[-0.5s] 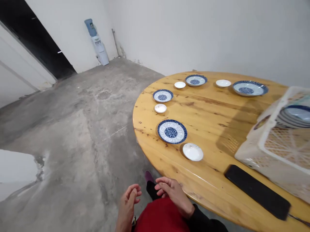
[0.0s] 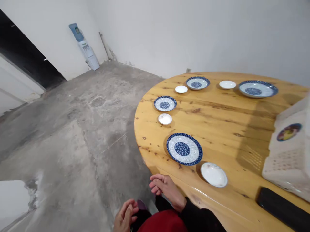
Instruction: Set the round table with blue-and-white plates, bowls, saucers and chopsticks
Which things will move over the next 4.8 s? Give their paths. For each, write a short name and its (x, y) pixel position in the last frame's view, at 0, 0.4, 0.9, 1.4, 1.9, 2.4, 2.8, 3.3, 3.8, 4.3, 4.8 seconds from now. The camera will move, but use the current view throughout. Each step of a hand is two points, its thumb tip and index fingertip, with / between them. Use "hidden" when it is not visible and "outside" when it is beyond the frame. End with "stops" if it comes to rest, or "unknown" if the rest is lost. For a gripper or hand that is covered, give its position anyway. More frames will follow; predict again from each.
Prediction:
left hand: (132, 201)/(135, 201) (107, 173)/(113, 174) (98, 151)/(104, 153) (100, 122)/(104, 126) (112, 104)/(115, 110) (115, 83)/(118, 89) (130, 76)/(131, 82) (144, 66)/(144, 72) (159, 58)/(159, 62) (172, 56)/(171, 61) (192, 54)/(191, 57)
right hand: (152, 181)/(150, 180) (124, 169)/(125, 170) (106, 156)/(107, 156) (109, 120)/(110, 120) (117, 107)/(117, 108) (119, 88)/(120, 90) (134, 79)/(135, 82) (151, 67)/(151, 71) (160, 59)/(160, 64) (168, 57)/(168, 61) (184, 54)/(183, 60)

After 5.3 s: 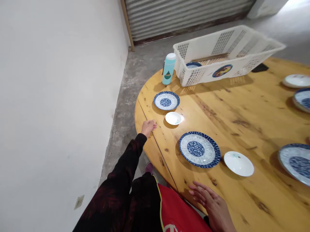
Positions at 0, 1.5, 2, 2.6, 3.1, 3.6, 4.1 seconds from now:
blue-and-white plate: (166, 101) (198, 148) (199, 153) (196, 152) (190, 146) (181, 168) (205, 195)
left hand: (155, 119)/(155, 124) (183, 135)/(179, 138) (183, 139)/(179, 143) (182, 137)/(177, 141) (185, 132)/(184, 134) (178, 150)/(177, 152) (213, 186)/(209, 186)
right hand: (197, 186)/(194, 184) (223, 155)/(217, 157) (217, 161)/(215, 164) (213, 159)/(220, 158) (211, 153)/(208, 153) (201, 180)/(199, 179) outside

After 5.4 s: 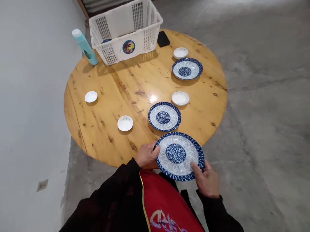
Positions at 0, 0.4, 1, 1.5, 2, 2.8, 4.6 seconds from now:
blue-and-white plate: (178, 155) (174, 127) (168, 119) (164, 120) (163, 119) hidden (259, 68)
left hand: (158, 147)/(157, 152) (156, 126)/(155, 130) (152, 121)/(150, 124) unknown
right hand: (192, 162)/(194, 166) (188, 129)/(191, 134) (180, 120)/(182, 120) (178, 119)/(180, 112) (176, 118)/(177, 115) unknown

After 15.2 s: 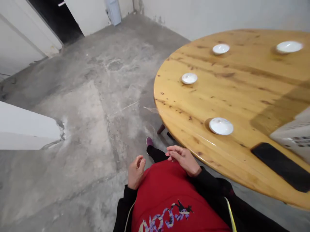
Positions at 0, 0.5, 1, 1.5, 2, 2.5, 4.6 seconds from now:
left hand: (144, 159)/(145, 157) (123, 123)/(124, 125) (120, 104)/(122, 107) (120, 79)/(123, 83) (134, 61)/(135, 67) (145, 49)/(145, 55) (285, 34)/(283, 38)
right hand: (167, 152)/(167, 151) (155, 115)/(155, 115) (147, 109)/(152, 107) (128, 90)/(128, 90) (142, 62)/(141, 62) (150, 51)/(149, 52) unknown

